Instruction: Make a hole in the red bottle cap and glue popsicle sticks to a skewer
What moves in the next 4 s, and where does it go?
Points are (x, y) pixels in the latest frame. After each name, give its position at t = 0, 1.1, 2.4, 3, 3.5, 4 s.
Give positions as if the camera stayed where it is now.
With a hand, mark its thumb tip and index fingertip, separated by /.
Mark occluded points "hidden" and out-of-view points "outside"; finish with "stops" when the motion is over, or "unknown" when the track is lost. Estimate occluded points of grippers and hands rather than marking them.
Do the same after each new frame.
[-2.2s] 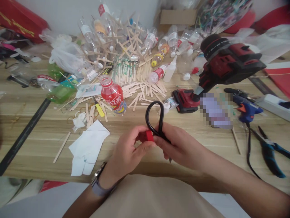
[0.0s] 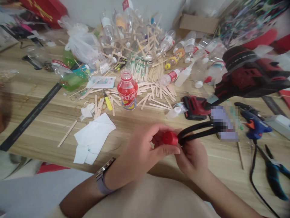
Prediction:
red bottle cap: (169, 139) (168, 137) (164, 139) (159, 139) (159, 138) (158, 141)
black scissors: (186, 136) (180, 135) (178, 133) (179, 136) (176, 137) (178, 139)
left hand: (179, 147)/(176, 133) (176, 146)/(170, 134) (164, 133)/(171, 133) (159, 128)/(161, 139) (162, 134)/(161, 137) (164, 146)/(159, 137)
right hand: (170, 139)/(172, 141) (169, 140)/(167, 142) (170, 138)/(166, 136) (166, 138)/(165, 134) (165, 138)/(166, 137) (165, 140)/(172, 144)

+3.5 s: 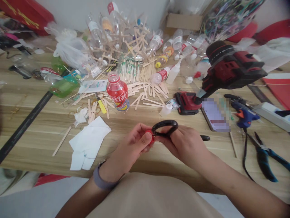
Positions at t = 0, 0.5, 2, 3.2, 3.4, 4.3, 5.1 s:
red bottle cap: (150, 136) (150, 139) (156, 139) (157, 137) (159, 142) (160, 142) (158, 135)
black scissors: (167, 133) (169, 136) (171, 135) (171, 134) (169, 136) (172, 136) (175, 132)
left hand: (153, 132)/(153, 135) (155, 144)/(151, 136) (158, 146)/(159, 133) (160, 144)/(161, 130) (157, 144)/(165, 135) (159, 148)/(167, 136) (161, 141)/(162, 127)
right hand: (156, 136)/(158, 134) (156, 137)/(164, 141) (158, 136)/(168, 146) (157, 135)/(166, 142) (158, 137)/(167, 148) (159, 138)/(167, 147) (163, 134)/(167, 136)

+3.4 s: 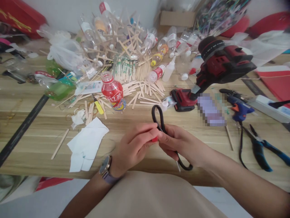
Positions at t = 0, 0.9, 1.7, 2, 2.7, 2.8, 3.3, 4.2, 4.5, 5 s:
red bottle cap: (155, 139) (156, 139) (153, 132) (154, 133) (146, 127) (148, 128) (149, 130) (152, 138) (152, 135) (145, 127)
black scissors: (164, 132) (167, 132) (171, 128) (170, 129) (175, 123) (176, 123) (174, 125) (172, 144) (170, 140) (171, 125)
left hand: (153, 141)/(160, 132) (155, 144)/(162, 133) (157, 138)/(157, 124) (155, 140)/(157, 127) (149, 134)/(147, 121) (148, 134)/(148, 121) (148, 134)/(150, 124) (150, 128)/(156, 142) (154, 132)/(153, 138) (145, 123)/(141, 124)
right hand: (153, 134)/(163, 144) (154, 135)/(163, 143) (159, 131)/(163, 133) (156, 132)/(164, 138) (160, 122)/(171, 131) (160, 122)/(171, 128) (163, 127)/(164, 127) (162, 135)/(166, 141) (164, 133)/(165, 139) (158, 128)/(170, 136)

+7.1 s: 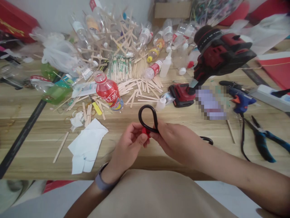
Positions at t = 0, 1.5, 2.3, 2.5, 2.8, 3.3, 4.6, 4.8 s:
red bottle cap: (146, 133) (148, 138) (148, 137) (149, 136) (147, 136) (147, 135) (146, 136) (148, 134)
left hand: (148, 133)/(146, 131) (152, 143)/(147, 134) (149, 140)/(150, 131) (150, 140)/(150, 130) (151, 141)/(151, 130) (152, 140)/(148, 132) (153, 142)/(146, 130) (149, 139)/(145, 127)

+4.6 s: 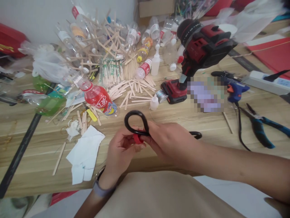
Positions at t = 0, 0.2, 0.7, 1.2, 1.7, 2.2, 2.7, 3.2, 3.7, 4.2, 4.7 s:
red bottle cap: (138, 139) (140, 136) (138, 134) (131, 134) (132, 135) (134, 136) (136, 138) (138, 136) (138, 139) (137, 140) (135, 139)
black scissors: (148, 131) (147, 130) (151, 131) (159, 125) (150, 127) (148, 131) stops
left hand: (146, 144)/(137, 132) (141, 141)/(137, 130) (142, 139)/(132, 125) (127, 136)/(135, 127) (125, 137)/(135, 127) (129, 137)/(137, 134) (138, 144)/(137, 131) (142, 142)/(138, 131) (142, 144)/(137, 132) (146, 148)/(137, 136) (142, 148)/(131, 135)
right hand: (146, 136)/(144, 134) (150, 135)/(147, 133) (142, 134)/(147, 143) (150, 129)/(151, 131) (145, 134)/(143, 133) (147, 137)/(145, 135) (144, 138)/(143, 136) (147, 139)/(146, 138) (152, 138)/(149, 138) (147, 144)/(147, 142) (143, 138)/(144, 138)

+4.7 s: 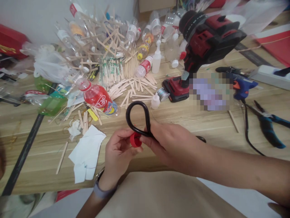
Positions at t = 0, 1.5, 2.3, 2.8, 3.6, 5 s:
red bottle cap: (135, 140) (132, 123) (137, 133) (140, 135) (139, 134) (142, 144)
black scissors: (149, 132) (165, 124) (154, 127) (148, 134) (156, 129) (159, 137)
left hand: (143, 149)/(131, 135) (134, 129)/(134, 123) (134, 131)/(142, 135) (139, 130)/(144, 141) (144, 137)/(140, 128) (139, 143)/(150, 139)
right hand: (144, 138)/(145, 138) (155, 127)/(164, 135) (150, 131)/(151, 133) (152, 132)/(150, 136) (148, 133)/(154, 138) (150, 140)/(147, 140)

